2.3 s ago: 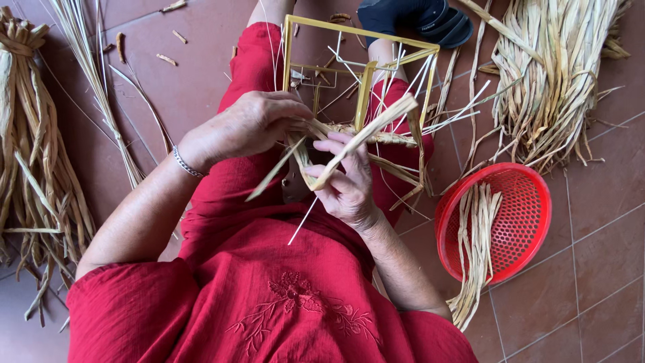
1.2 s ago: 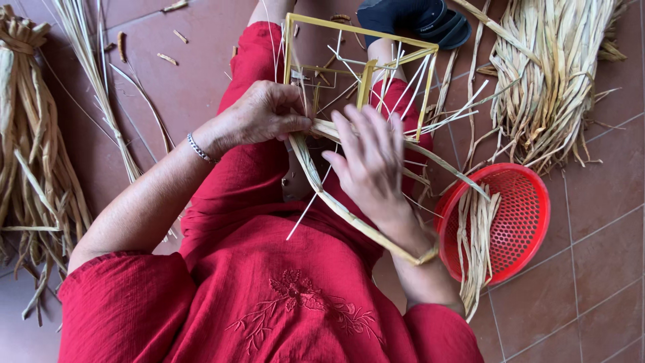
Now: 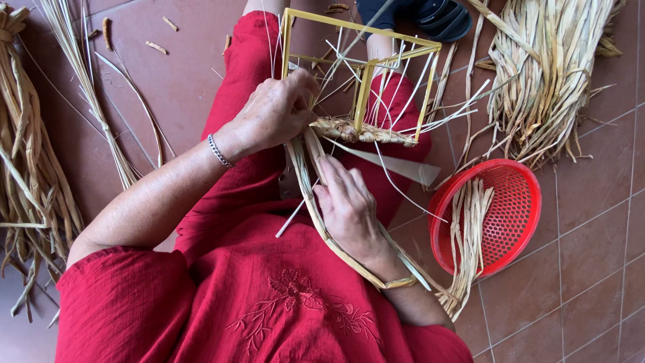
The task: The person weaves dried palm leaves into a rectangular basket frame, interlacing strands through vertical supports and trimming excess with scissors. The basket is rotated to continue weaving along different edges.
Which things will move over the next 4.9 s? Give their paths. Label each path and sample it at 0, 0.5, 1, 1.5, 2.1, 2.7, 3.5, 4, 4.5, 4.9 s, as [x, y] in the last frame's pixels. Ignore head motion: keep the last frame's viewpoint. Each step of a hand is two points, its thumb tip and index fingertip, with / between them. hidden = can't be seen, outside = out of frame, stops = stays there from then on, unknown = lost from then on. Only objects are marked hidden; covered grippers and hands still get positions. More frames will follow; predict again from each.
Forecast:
left hand: [309, 112]/[311, 94] [323, 130]/[327, 118] [332, 131]/[327, 119] [314, 129]/[332, 125] [328, 146]/[320, 123] [307, 144]/[305, 135] [319, 121]/[309, 115] [327, 119]/[320, 108] [321, 113]/[326, 84] [336, 132]/[341, 118]
right hand: [319, 187]/[324, 157] [355, 133]/[351, 133] [321, 184]/[305, 168] [346, 127]/[347, 117] [354, 108]/[355, 110] [381, 118]/[371, 121] [332, 133]/[345, 137] [347, 152]/[337, 153] [340, 168]/[337, 162] [351, 116]/[359, 111]

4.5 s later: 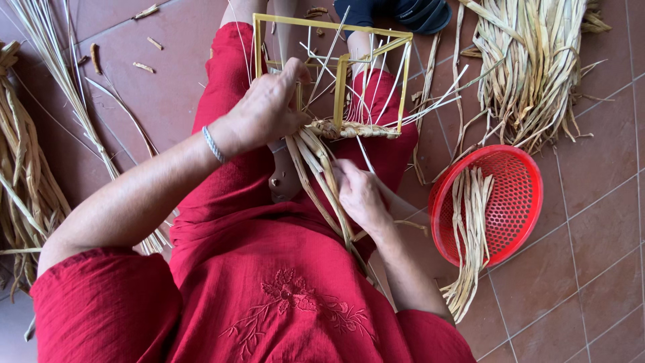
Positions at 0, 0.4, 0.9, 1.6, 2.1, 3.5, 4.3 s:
left hand: [305, 114]/[307, 85] [321, 131]/[324, 117] [330, 119]/[327, 117] [319, 148]/[323, 129] [328, 147]/[321, 128] [325, 114]/[308, 104] [321, 114]/[306, 101]
right hand: [331, 167]/[327, 161] [333, 114]/[340, 108] [298, 187]/[317, 148] [348, 122]/[344, 115] [340, 129]/[349, 133] [333, 146]/[342, 151] [357, 130]/[364, 132]

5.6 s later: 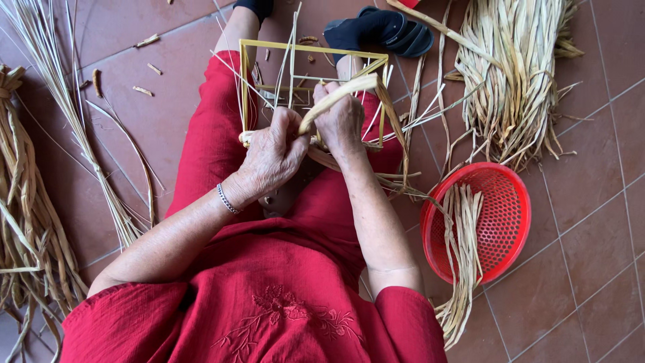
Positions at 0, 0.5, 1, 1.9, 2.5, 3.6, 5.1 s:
left hand: [306, 135]/[297, 121] [307, 126]/[295, 104] [310, 107]/[302, 93] [298, 154]/[308, 130] [290, 157]/[311, 142] [305, 162]/[308, 150] [324, 151]/[329, 136]
right hand: [309, 72]/[317, 91] [304, 105]/[308, 84] [312, 121]/[321, 91] [357, 123]/[349, 101] [338, 171]/[338, 163] [427, 227]/[419, 221] [332, 141]/[345, 140]

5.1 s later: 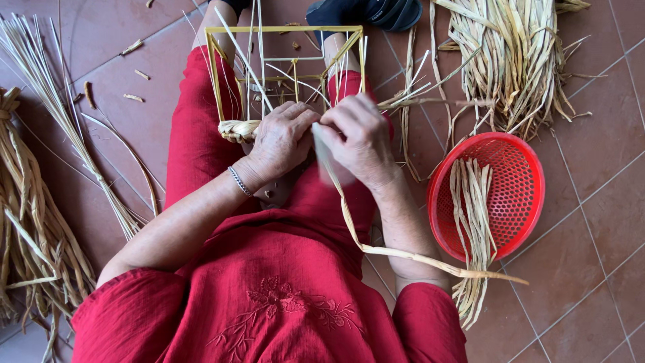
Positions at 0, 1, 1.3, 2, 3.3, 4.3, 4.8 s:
rectangular wire basket frame with woven edge: [289, 83] [282, 83] [280, 83] [281, 82] [274, 87] [270, 83] [268, 84]
left hand: [312, 136]/[315, 119] [327, 117]/[342, 103] [318, 111]/[353, 91] [340, 132]/[340, 119] [321, 140]/[330, 130] [293, 108]/[297, 113] [319, 126]/[314, 123]
right hand: [315, 123]/[328, 120] [333, 143]/[341, 139] [331, 124]/[338, 119] [345, 122]/[349, 117] [342, 134]/[343, 128] [334, 122]/[355, 121] [350, 140]/[359, 142]

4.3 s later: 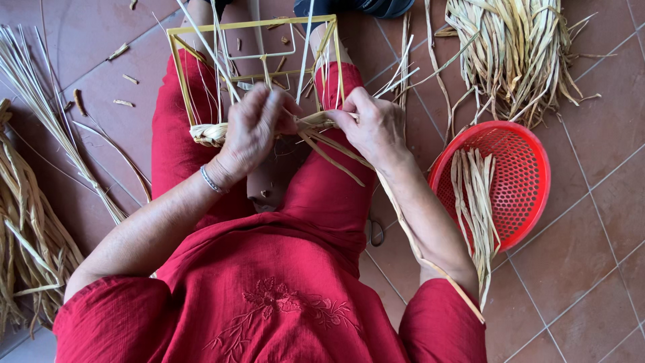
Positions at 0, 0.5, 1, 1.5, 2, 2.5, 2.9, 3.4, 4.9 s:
left hand: [285, 102]/[290, 106] [314, 118]/[308, 116] [313, 103]/[311, 90] [316, 106]/[311, 64] [328, 124]/[324, 108] [315, 113]/[306, 90] [327, 120]/[322, 109] [326, 116]/[313, 109] [306, 53]/[291, 46]
right hand: [329, 113]/[351, 110] [347, 131]/[356, 132] [339, 155]/[312, 161] [354, 113]/[353, 108] [362, 106]/[369, 99] [343, 126]/[344, 115] [337, 115]/[341, 121] [423, 91]/[437, 96] [349, 124]/[353, 126]

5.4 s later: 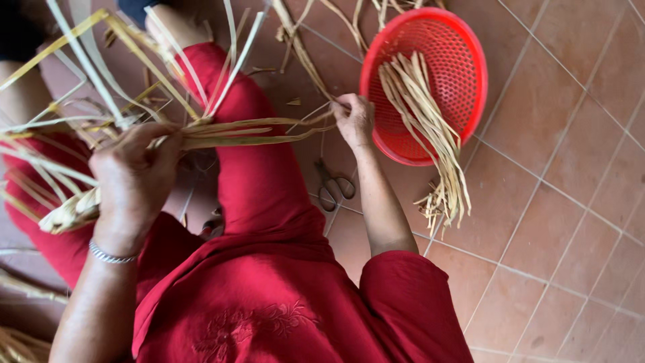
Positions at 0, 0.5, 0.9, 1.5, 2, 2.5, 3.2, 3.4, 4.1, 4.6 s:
rectangular wire basket frame with woven edge: [91, 121] [114, 122] [96, 116] [85, 107] [88, 100] [98, 97] [94, 100] [92, 95] [99, 94] [108, 97]
red plastic colander holding dried strands: [424, 87] [405, 98] [384, 93] stops
single dried palm strand: hidden hidden hidden [294, 94] [285, 60] [309, 79] [353, 17] outside [151, 9] [197, 14]
left hand: [177, 134]/[171, 129] [158, 137]/[154, 132] [164, 135]/[161, 128] [195, 132]/[196, 125] [204, 130]/[202, 124] [200, 93]/[186, 89] [208, 110]/[209, 89] [207, 96]/[188, 71] [233, 84]/[218, 96] [42, 172]/[10, 164]
right hand: [325, 92]/[334, 87] [335, 112]/[337, 109] [362, 92]/[361, 83] [253, 97]/[256, 92] [208, 100]/[210, 85] [224, 96]/[218, 89] [260, 66]/[256, 64] [209, 23]/[198, 18] [170, 38]/[149, 25] [276, 31]/[268, 45]

